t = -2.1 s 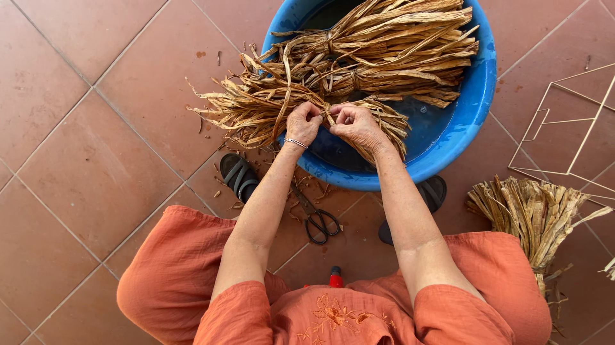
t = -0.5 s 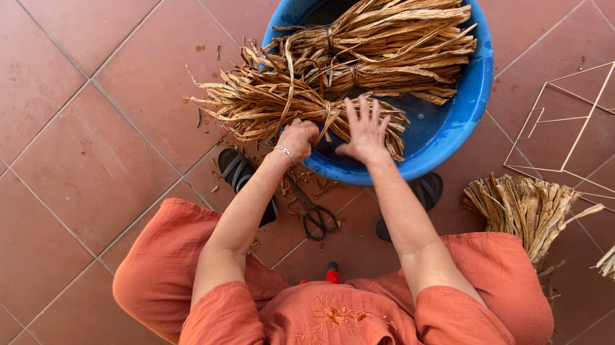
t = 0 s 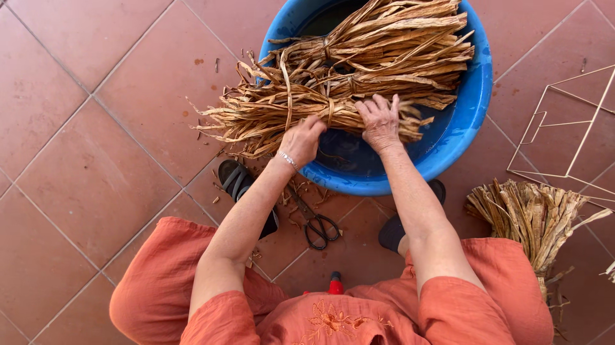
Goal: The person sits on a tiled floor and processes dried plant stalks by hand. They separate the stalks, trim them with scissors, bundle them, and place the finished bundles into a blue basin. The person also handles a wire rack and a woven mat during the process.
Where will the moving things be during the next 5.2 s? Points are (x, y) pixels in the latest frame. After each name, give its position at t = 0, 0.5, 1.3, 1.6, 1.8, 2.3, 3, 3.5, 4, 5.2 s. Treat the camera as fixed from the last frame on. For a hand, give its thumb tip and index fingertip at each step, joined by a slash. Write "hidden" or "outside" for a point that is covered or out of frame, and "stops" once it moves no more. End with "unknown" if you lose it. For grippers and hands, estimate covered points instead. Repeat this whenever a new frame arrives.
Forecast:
bundle of tan dried stalks: (307, 111) (307, 123) (307, 145) (308, 145) (312, 147) (314, 145) (312, 138) (301, 139) (309, 130) (319, 129)
large bunch of brown stalks: (375, 56) (375, 56) (378, 55) (376, 47) (365, 39) (325, 9) (330, 47) stops
long thin dried stalk strands: hidden hidden hidden hidden hidden hidden hidden hidden (373, 122) (389, 154)
left hand: (315, 141)/(325, 128) (302, 123)/(306, 113) (298, 86)/(306, 55) (294, 72)/(297, 49) (292, 39)/(296, 18) outside (325, 172)/(341, 125) (324, 132)/(339, 116) (331, 154)/(344, 119) (348, 161)/(358, 167)
right hand: (366, 121)/(354, 98) (342, 155)/(348, 107) (342, 162)/(336, 131) (340, 160)/(332, 136) (339, 157)/(331, 137) (339, 156)/(333, 135) (357, 173)/(363, 117) (357, 157)/(364, 122) (375, 101)/(374, 102) (420, 122)/(417, 116)

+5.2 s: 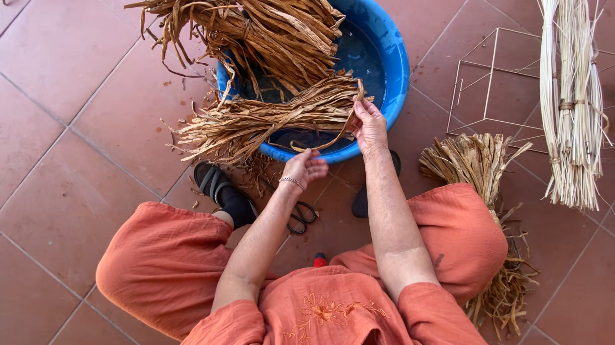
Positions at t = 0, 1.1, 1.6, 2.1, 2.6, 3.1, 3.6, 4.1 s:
long thin dried stalk strands: (341, 132) (345, 109) (372, 99) (398, 107) (368, 149) (356, 154) (371, 109) (393, 106)
left hand: (309, 147)/(320, 151) (352, 108)/(357, 114) (351, 128)/(349, 129) (310, 151)/(307, 154) (330, 135)/(332, 130) (333, 123)/(332, 126) (361, 115)/(358, 118) (340, 143)/(336, 146)
right hand: (357, 98)/(354, 94) (361, 87)/(350, 92) (425, 21)/(414, 24) (516, 36)/(500, 34) (402, 102)/(398, 108) (362, 113)/(354, 116) (366, 98)/(357, 104) (468, 64)/(453, 61)

